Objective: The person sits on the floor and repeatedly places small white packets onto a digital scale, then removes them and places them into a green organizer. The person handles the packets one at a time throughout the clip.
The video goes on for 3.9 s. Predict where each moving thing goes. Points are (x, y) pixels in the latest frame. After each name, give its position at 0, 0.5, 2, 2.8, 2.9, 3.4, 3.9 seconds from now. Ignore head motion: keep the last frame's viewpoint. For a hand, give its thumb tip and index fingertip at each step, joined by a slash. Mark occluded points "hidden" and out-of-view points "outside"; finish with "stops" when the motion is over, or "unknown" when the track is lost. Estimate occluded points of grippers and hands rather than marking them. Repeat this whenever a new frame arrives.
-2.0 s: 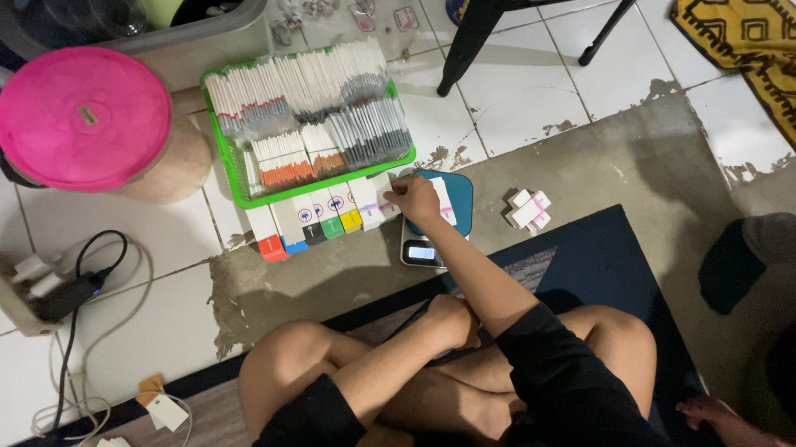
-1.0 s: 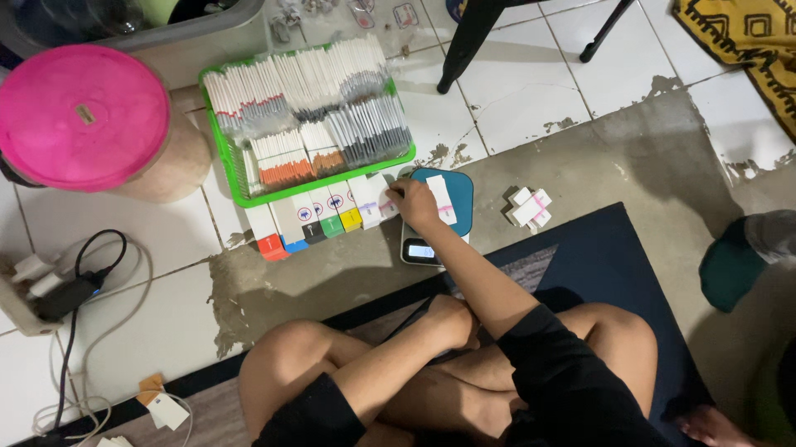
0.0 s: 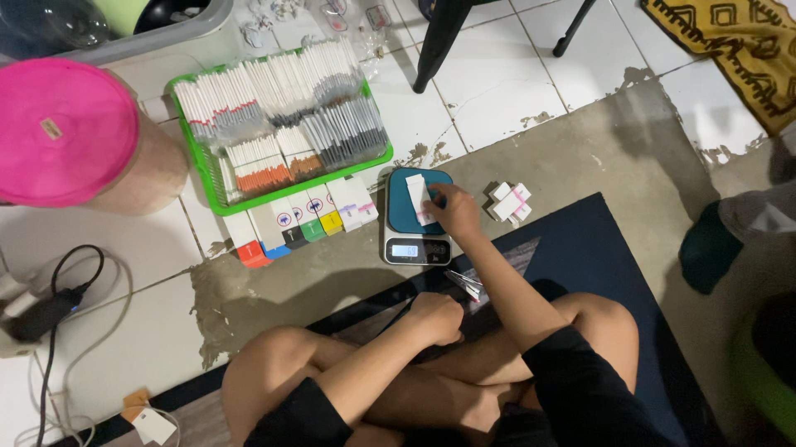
white packet bundle with pink stripe: (420, 200) (422, 198) (428, 223) (427, 223) (428, 223) (434, 235) (456, 244)
left hand: (457, 329)/(446, 324) (457, 330)/(447, 325) (417, 229)/(418, 225) (413, 230)/(413, 227) (414, 228)/(415, 224) (439, 236)/(429, 237) (449, 242)/(448, 240)
right hand: (429, 204)/(432, 191) (439, 196)/(438, 188) (445, 224)/(445, 217) (447, 224)/(445, 220) (449, 222)/(446, 219) (456, 246)/(466, 216) (474, 247)/(475, 240)

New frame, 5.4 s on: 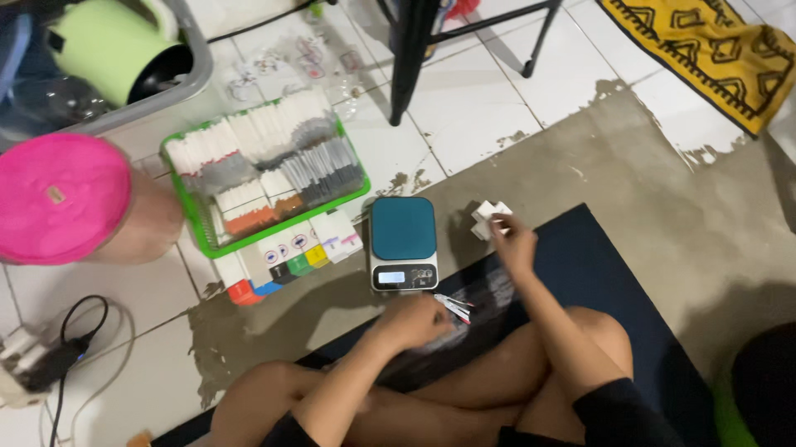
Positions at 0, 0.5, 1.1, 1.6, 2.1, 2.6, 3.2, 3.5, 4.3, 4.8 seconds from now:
white packet bundle with pink stripe: hidden hidden (302, 235) (317, 238) (370, 240) (367, 233) stops
white packet with pink stripe: hidden hidden hidden hidden hidden (346, 228) (350, 227) (376, 217) hidden hidden
left hand: (443, 321)/(438, 319) (440, 334)/(436, 332) (450, 329)/(446, 318) (447, 339)/(441, 333) (453, 354)/(442, 343) (443, 349)/(439, 345) (445, 339)/(439, 336) (451, 342)/(446, 340) (448, 347)/(445, 344) (465, 362)/(453, 342)
right hand: (495, 222)/(496, 219) (355, 231)/(360, 228) (351, 229)/(354, 223) (366, 225)/(369, 220) (411, 221)/(415, 217) (344, 226)/(356, 222) (354, 228)/(361, 221) (379, 215)/(384, 210) (377, 220)/(378, 220) (351, 225)/(360, 222)

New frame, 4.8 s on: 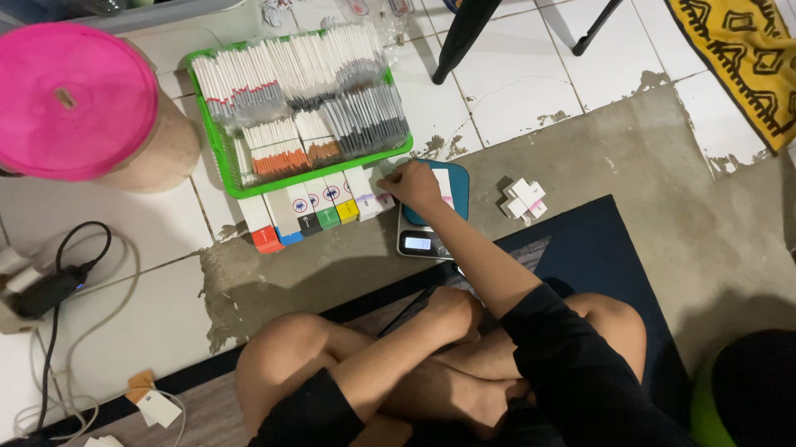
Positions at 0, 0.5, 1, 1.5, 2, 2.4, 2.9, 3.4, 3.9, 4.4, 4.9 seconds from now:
white packet bundle with pink stripe: (443, 186) (443, 186) (444, 194) (465, 221) (473, 214) (469, 212) (489, 240) (492, 243) (537, 203) (528, 204) (530, 205)
left hand: (475, 337)/(463, 315) (482, 342)/(468, 310) (475, 315)/(464, 307) (428, 240)/(437, 212) (428, 228)/(428, 221) (429, 223)/(429, 220) (466, 243)/(458, 242) (473, 244)/(469, 239) (481, 257)/(467, 227) (494, 305)/(485, 301) (461, 317)/(453, 322)
right hand: (382, 183)/(390, 182) (378, 187)/(387, 184) (431, 179)/(434, 168) (457, 235)/(450, 225) (462, 222)/(461, 215) (464, 218)/(462, 214) (493, 250)/(503, 237) (509, 243)/(508, 239) (561, 195)/(560, 192) (530, 191)/(531, 182) (386, 201)/(391, 201)

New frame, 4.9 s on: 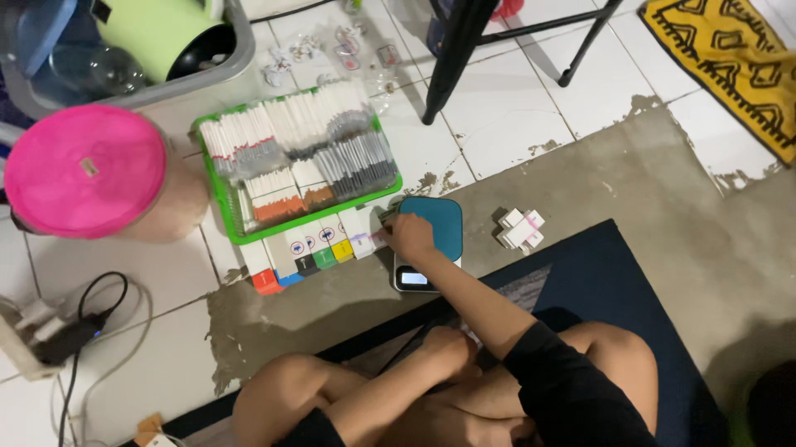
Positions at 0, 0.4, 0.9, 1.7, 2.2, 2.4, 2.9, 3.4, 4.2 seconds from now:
white packet bundle with pink stripe: hidden (370, 222) (413, 219) (430, 231) stops
left hand: (464, 344)/(457, 350) (469, 340)/(460, 342) (473, 361)/(461, 353) (474, 370)/(458, 359) (472, 369)/(457, 363) (467, 367)/(458, 361) (468, 364)/(462, 359) (472, 352)/(459, 349) (473, 365)/(461, 359)
right hand: (381, 233)/(388, 233) (374, 233)/(380, 231) (421, 224)/(426, 225) (463, 240)/(463, 238) (430, 239)/(444, 228) (425, 238)/(442, 215) (427, 221)/(431, 224) (374, 233)/(377, 221) (435, 233)/(445, 225)

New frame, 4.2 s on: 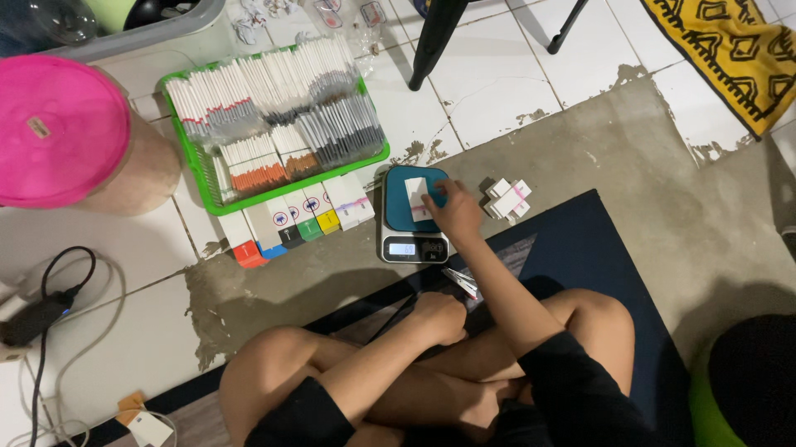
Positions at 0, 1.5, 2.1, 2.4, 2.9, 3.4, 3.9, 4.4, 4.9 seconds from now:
white packet bundle with pink stripe: (418, 199) (421, 191) (421, 191) (421, 191) (418, 198) (422, 199) (422, 194) (414, 228) (423, 216)
left hand: (462, 328)/(450, 323) (471, 319)/(456, 306) (465, 314)/(454, 313) (464, 315)/(455, 312) (463, 326)/(452, 318) (441, 310)/(433, 303) (404, 209)/(400, 206) (410, 241)/(411, 222) (414, 226)/(413, 221)
right hand: (426, 200)/(435, 192) (368, 189)/(372, 180) (363, 187)/(368, 183) (365, 189)/(370, 179) (425, 200)/(433, 193) (441, 193)/(445, 188) (411, 213)/(428, 192) (433, 237)/(438, 233) (449, 218)/(450, 214)

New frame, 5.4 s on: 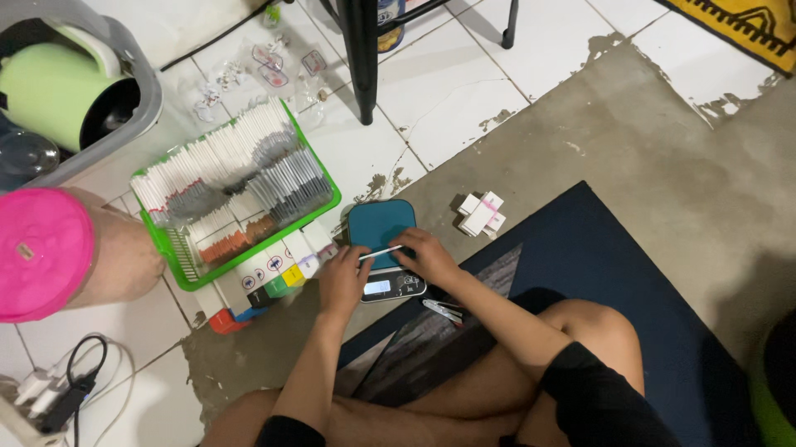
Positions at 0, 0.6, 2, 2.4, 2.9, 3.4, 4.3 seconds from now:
white packet bundle with pink stripe: (381, 252) (382, 248) (448, 238) (483, 204) stops
white packet bundle with pink stripe: hidden hidden hidden hidden hidden (329, 228) (370, 213)
left hand: (373, 261)/(368, 255) (366, 261)/(366, 258) (417, 275)/(405, 253) (408, 276)/(403, 253) (429, 333)/(426, 319) (424, 329)/(422, 326) (438, 337)/(433, 328)
right hand: (393, 254)/(389, 248) (397, 249)/(393, 246) (475, 241)/(472, 234) (505, 212)/(509, 210) (495, 211)/(498, 205) (326, 230)/(332, 225) (364, 216)/(375, 214)

